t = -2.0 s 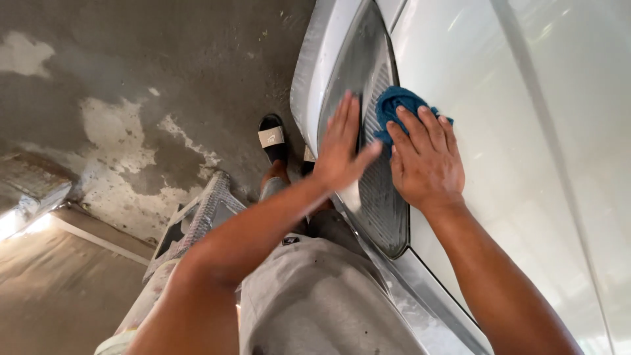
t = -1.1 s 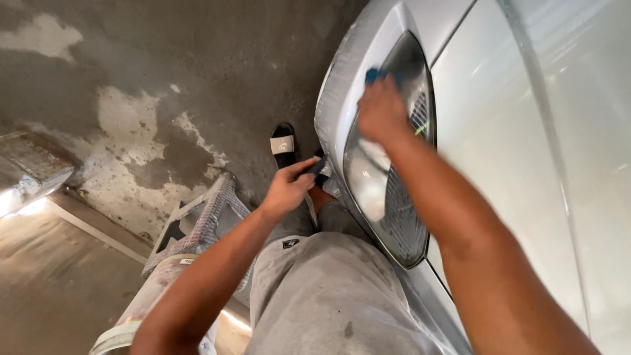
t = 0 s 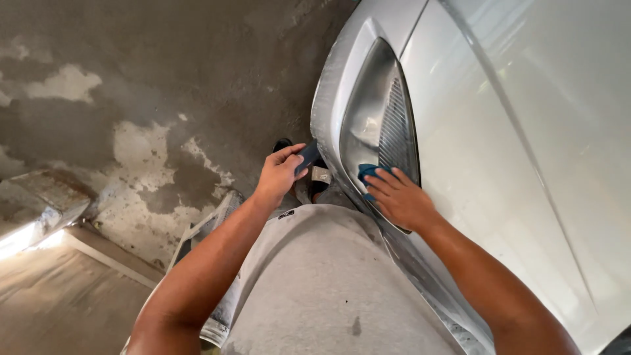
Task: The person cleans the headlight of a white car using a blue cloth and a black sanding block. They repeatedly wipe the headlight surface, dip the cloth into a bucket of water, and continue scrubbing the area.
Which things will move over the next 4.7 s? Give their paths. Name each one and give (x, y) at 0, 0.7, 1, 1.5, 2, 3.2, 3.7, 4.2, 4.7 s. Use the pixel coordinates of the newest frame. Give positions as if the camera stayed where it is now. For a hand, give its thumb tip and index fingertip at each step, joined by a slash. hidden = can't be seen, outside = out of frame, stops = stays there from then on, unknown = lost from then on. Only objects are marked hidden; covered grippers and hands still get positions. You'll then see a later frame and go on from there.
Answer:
blue cloth: (371, 177) (373, 141) (362, 144) (257, 237) (171, 313) (171, 269) (174, 337) outside (186, 280)
black sanding block: (307, 157) (308, 183) (305, 216) (255, 281) (222, 328) (230, 333) (203, 321) (162, 320) (197, 298)
left hand: (301, 155)/(307, 147) (294, 185)/(297, 174) (299, 226)/(290, 210) (255, 291)/(242, 282) (224, 336)/(211, 332) (237, 337)/(221, 339) (212, 323)/(194, 328) (164, 310)/(144, 311) (202, 301)/(185, 305)
right hand: (379, 201)/(370, 185) (378, 168)/(371, 159) (361, 147)/(362, 141) (246, 257)/(245, 252) (212, 245)/(199, 239) (213, 250)/(197, 254) (188, 304)/(183, 303) (106, 350)/(107, 332) (190, 268)/(183, 254)

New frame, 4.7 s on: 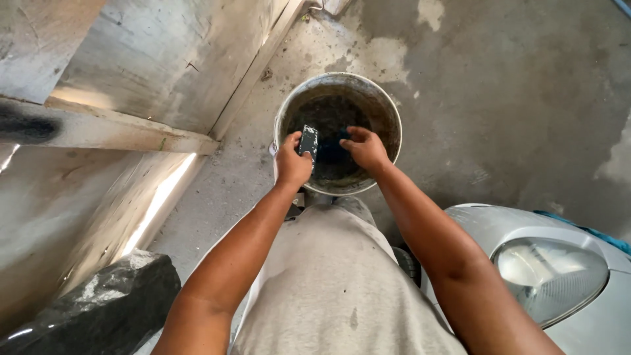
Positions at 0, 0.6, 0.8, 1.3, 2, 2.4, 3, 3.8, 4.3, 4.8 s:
blue cloth: (338, 143) (360, 129) (352, 113) (327, 123) (336, 117) (336, 136) (329, 147) (326, 148) (329, 116) (325, 126)
black sanding block: (309, 147) (327, 140) (325, 137) (317, 130) (321, 137) (312, 159) (305, 159) (296, 152) hidden hidden
left hand: (306, 152)/(300, 133) (325, 145)/(329, 120) (345, 134)/(342, 114) (324, 137)/(323, 115) (321, 147)/(319, 124) (313, 162)/(311, 143) (304, 162)/(299, 143) (296, 157)/(288, 137) (327, 136)/(324, 116) (319, 145)/(317, 118)
right hand: (341, 142)/(346, 132) (400, 116)/(402, 119) (350, 121)/(354, 121) (324, 136)/(335, 107) (324, 113)/(332, 107) (336, 134)/(340, 126) (334, 152)/(341, 140) (340, 146)/(341, 144) (344, 110)/(342, 101) (337, 110)/(333, 104)

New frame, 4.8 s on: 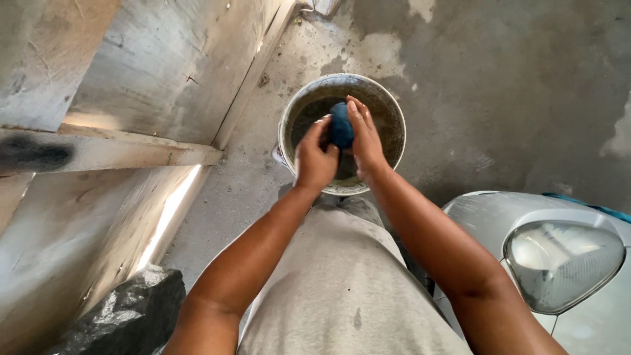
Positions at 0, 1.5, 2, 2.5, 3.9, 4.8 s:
blue cloth: (341, 125) (399, 169) (494, 295) (484, 306) (505, 330) (506, 330)
black sanding block: hidden (377, 174) (432, 240) (453, 262) (472, 289) (492, 302)
left hand: (334, 144)/(331, 117) (376, 177)/(386, 157) (428, 241)/(444, 229) (449, 262)/(464, 253) (465, 290)/(474, 283) (477, 310)/(494, 307)
right hand: (351, 107)/(346, 101) (392, 162)/(407, 162) (474, 288)/(497, 284) (469, 308)/(491, 301) (496, 331)/(511, 327) (497, 329)/(513, 326)

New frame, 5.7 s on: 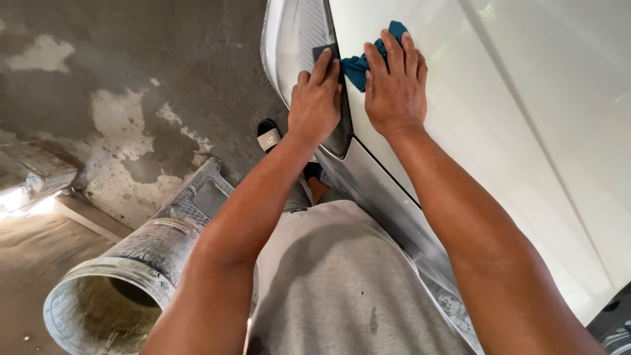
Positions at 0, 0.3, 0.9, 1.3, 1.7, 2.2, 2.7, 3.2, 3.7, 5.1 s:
black sanding block: (326, 65) (335, 101) (316, 61) (323, 62) (333, 100) (334, 106) (323, 92) (326, 87) (319, 65) (322, 60)
left hand: (338, 97)/(337, 70) (341, 120)/(340, 91) (330, 88)/(325, 58) (337, 95)/(335, 66) (340, 126)/(342, 97) (340, 111)/(312, 84) (329, 95)/(305, 63) (335, 90)/(321, 74) (328, 80)/(318, 61) (333, 74)/(322, 55)

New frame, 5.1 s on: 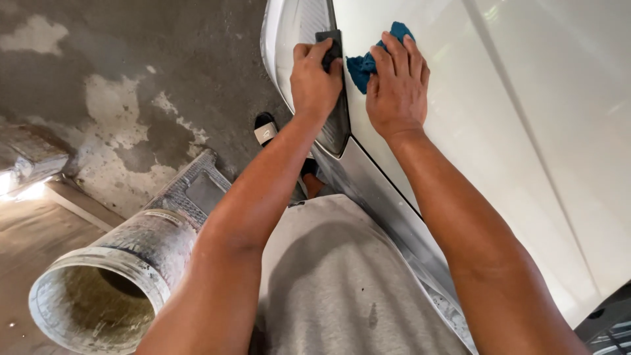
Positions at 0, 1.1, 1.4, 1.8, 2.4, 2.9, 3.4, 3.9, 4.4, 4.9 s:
blue cloth: (379, 59) (326, 125) (327, 41) (353, 153) (351, 131) (416, 69) stops
black sanding block: (329, 54) (268, 123) (265, 132) (281, 117) (290, 117) (313, 93) (325, 108) (332, 124) (329, 111) (331, 103)
left hand: (340, 69)/(330, 50) (273, 124)/(265, 107) (270, 131)/(263, 114) (286, 118)/(279, 100) (297, 116)/(285, 95) (307, 98)/(316, 73) (323, 124)/(334, 92) (331, 137)/(342, 109) (325, 130)/(340, 103) (325, 133)/(342, 107)
right hand: (376, 78)/(374, 51) (334, 146)/(320, 126) (324, 63)/(322, 36) (352, 174)/(342, 152) (363, 142)/(349, 131) (416, 82)/(414, 58) (417, 80)/(416, 56) (419, 84)/(418, 60) stops

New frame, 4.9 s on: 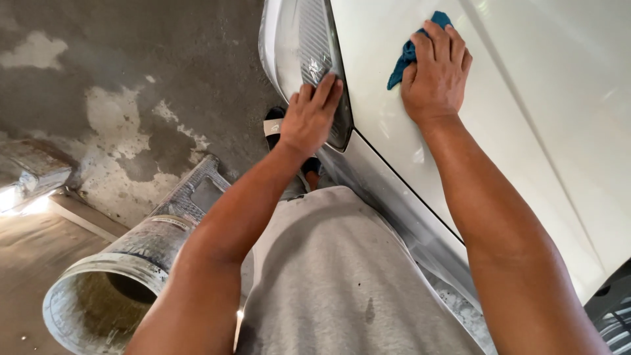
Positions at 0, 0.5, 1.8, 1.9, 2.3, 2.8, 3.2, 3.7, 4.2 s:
blue cloth: (416, 50) (395, 39) (382, 26) stops
black sanding block: (330, 91) (339, 137) (332, 92) (328, 64) (331, 70) (329, 49) (330, 59) (325, 41) (321, 32)
left hand: (326, 122)/(342, 94) (332, 141)/(346, 116) (326, 107)/(340, 77) (324, 83)/(335, 51) (328, 89)/(339, 55) (328, 69)/(337, 36) (322, 78)/(334, 44) (324, 66)/(335, 35) (324, 57)/(328, 23)
right hand: (418, 68)/(416, 44) (383, 66)/(389, 32) (372, 62)/(372, 27) (373, 62)/(372, 29) (371, 63)/(371, 28) stops

